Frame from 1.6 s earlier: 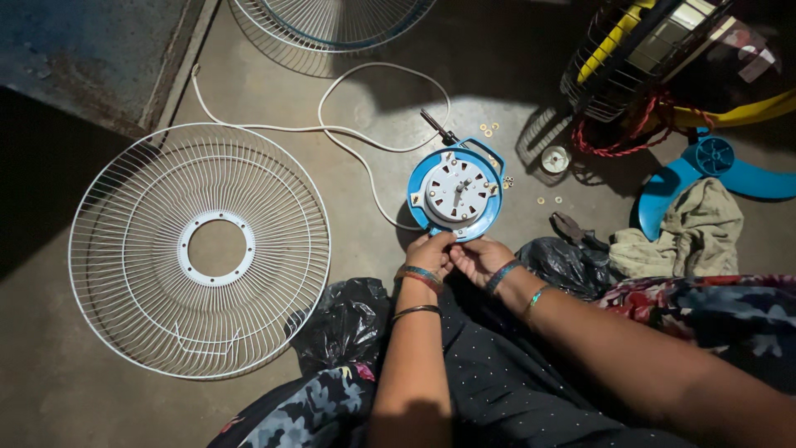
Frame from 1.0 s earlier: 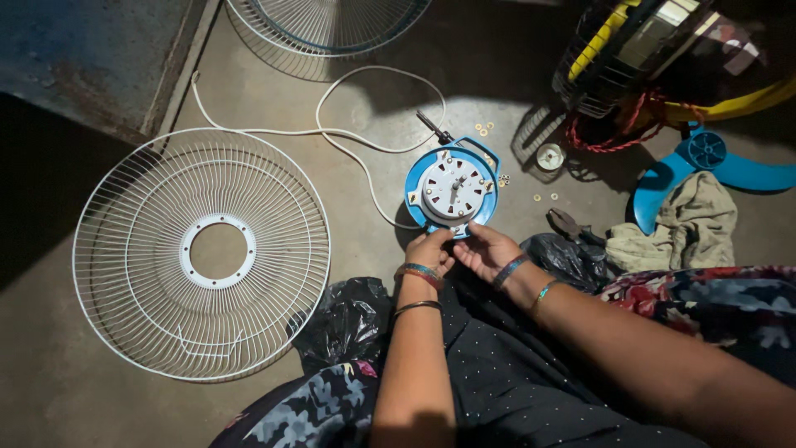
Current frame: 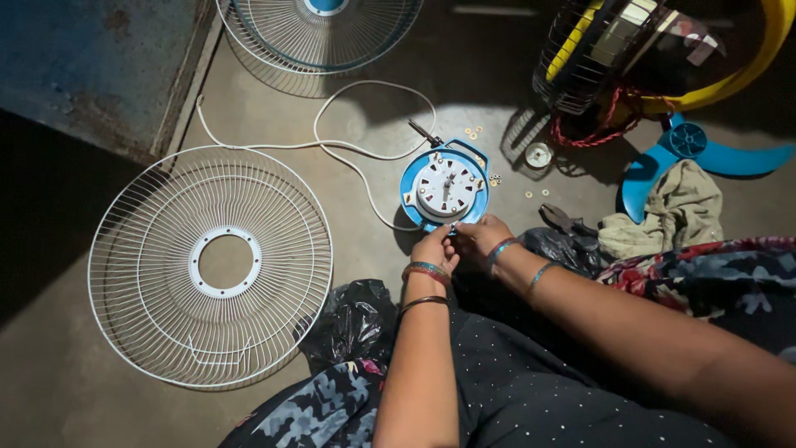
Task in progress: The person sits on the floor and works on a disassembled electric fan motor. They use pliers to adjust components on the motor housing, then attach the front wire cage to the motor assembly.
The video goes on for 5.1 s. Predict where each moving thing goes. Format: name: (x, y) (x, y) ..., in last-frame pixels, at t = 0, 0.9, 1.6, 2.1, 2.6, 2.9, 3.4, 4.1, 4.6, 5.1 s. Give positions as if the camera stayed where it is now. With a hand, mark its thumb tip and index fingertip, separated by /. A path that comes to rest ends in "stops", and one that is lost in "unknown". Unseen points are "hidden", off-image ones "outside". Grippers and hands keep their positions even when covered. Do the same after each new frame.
right hand: (458, 224)/(463, 228) (451, 243)/(455, 245) (478, 224)/(482, 223) (463, 227)/(466, 219) (457, 227)/(460, 221) stops

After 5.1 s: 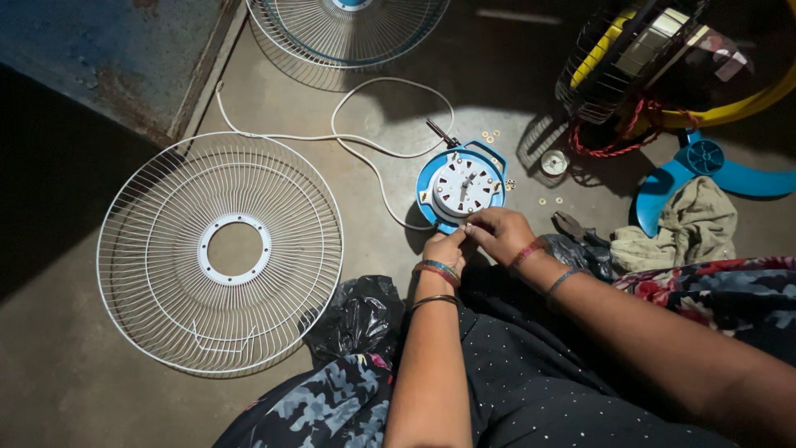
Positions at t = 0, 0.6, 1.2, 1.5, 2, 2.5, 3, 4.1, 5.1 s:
right hand: (470, 228)/(471, 222) (469, 230)/(472, 224) (470, 231)/(474, 224) (471, 229)/(475, 224) (472, 232)/(474, 222) (474, 238)/(483, 232) (478, 242)/(483, 230) stops

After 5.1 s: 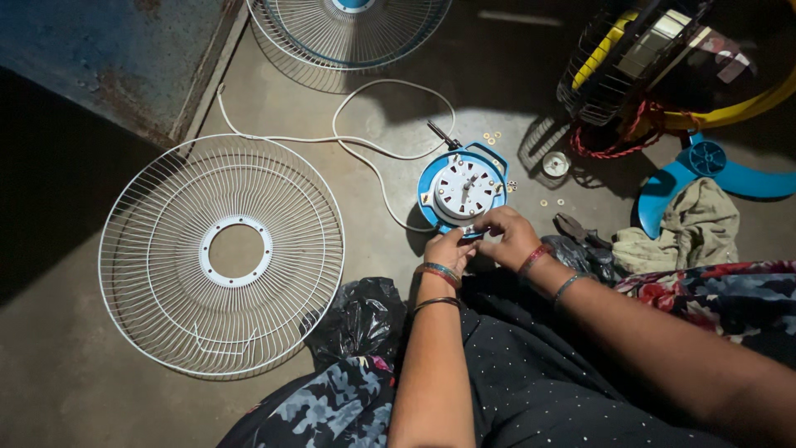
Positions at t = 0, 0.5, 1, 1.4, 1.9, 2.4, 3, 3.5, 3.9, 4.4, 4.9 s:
right hand: (478, 245)/(481, 233) (480, 246)/(479, 229) (478, 247)/(482, 229) (478, 248)/(478, 236) (476, 244)/(479, 234) (477, 248)/(479, 234) (473, 251)/(474, 234) (467, 233)/(473, 229) (466, 230)/(477, 228) stops

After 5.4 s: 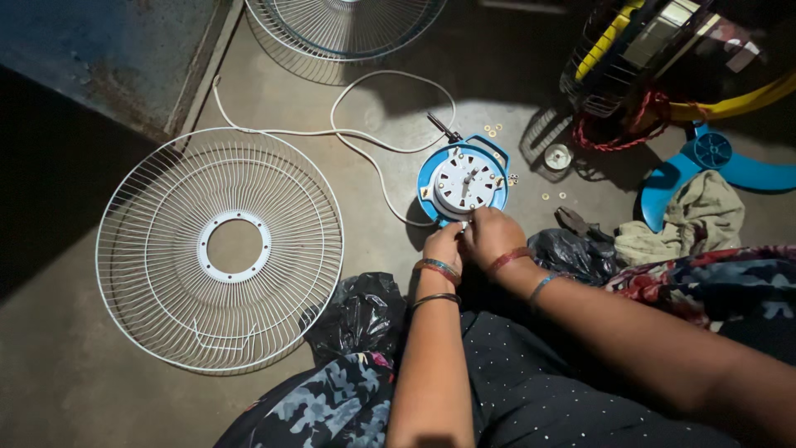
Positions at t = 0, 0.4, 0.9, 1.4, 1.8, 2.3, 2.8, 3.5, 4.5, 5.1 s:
blue and white fan motor assembly: (464, 182) (467, 181) (462, 181) (458, 184) (441, 178) (468, 178) stops
metal pliers: (572, 220) (572, 220) (569, 220) (567, 219) (583, 207) (574, 216) (520, 254) (519, 240) (515, 227) (513, 230)
left hand: (458, 222)/(461, 224) (458, 220)/(464, 223) (459, 222)/(467, 219) (446, 216)/(459, 218) (445, 214)/(459, 214) (468, 212)/(476, 213) (498, 226)/(499, 243) (520, 239)/(526, 239) (524, 241)/(531, 233) (514, 230)/(517, 231)
right hand: (469, 226)/(477, 221) (466, 221)/(481, 220) (555, 207)/(570, 197) (575, 228)/(582, 219) (571, 224)/(585, 197) (570, 201)/(572, 189) (519, 235)/(508, 240) (533, 235)/(518, 212) (529, 235)/(521, 210) (534, 268)/(538, 224)

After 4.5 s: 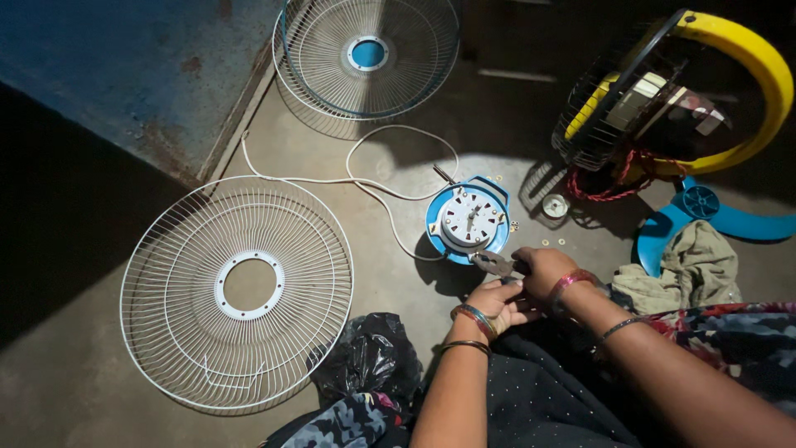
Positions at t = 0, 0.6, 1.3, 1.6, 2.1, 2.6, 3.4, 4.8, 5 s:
blue and white fan motor assembly: (469, 220) (469, 220) (463, 220) (441, 217) stops
metal pliers: (510, 271) (508, 273) (505, 258) (501, 242) (484, 271) (508, 239) (486, 212) (493, 215) (497, 217)
left hand: (519, 284)/(526, 277) (509, 273)/(512, 275) (456, 255)/(474, 257) (457, 253)/(479, 248) (463, 251)/(478, 239) stops
right hand: (523, 279)/(515, 255) (528, 311)/(532, 268) (547, 281)/(525, 245) (544, 264)/(522, 229) (475, 314)/(510, 282) (535, 275)/(535, 229) (516, 199)/(490, 185) (528, 224)/(506, 192) (528, 218)/(514, 197)

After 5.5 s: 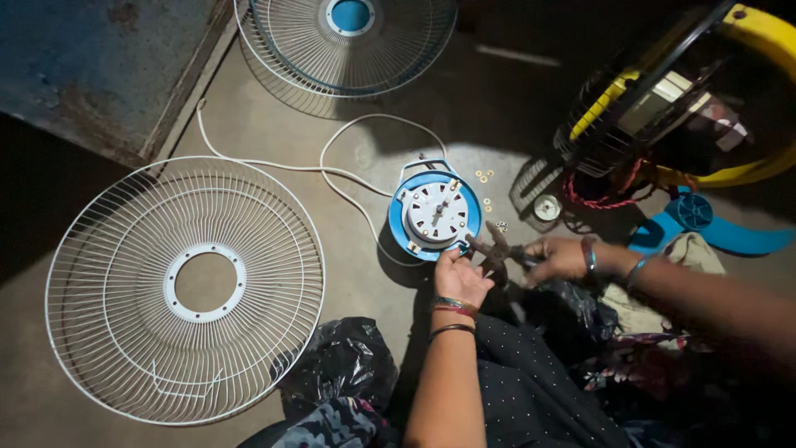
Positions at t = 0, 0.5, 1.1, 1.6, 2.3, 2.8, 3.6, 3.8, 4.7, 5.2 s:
metal pliers: (510, 254) (514, 281) (510, 248) (515, 237) (506, 232) (508, 232) (509, 233) (509, 233) (483, 277) (482, 281)
right hand: (529, 284)/(530, 279) (536, 313)/(501, 292) (564, 287)/(527, 248) (577, 269)/(534, 237) (567, 246)/(522, 227) (569, 245)/(525, 227) (570, 244)/(530, 214) (570, 248)/(529, 213) (478, 333)/(508, 290) (482, 347)/(504, 297)

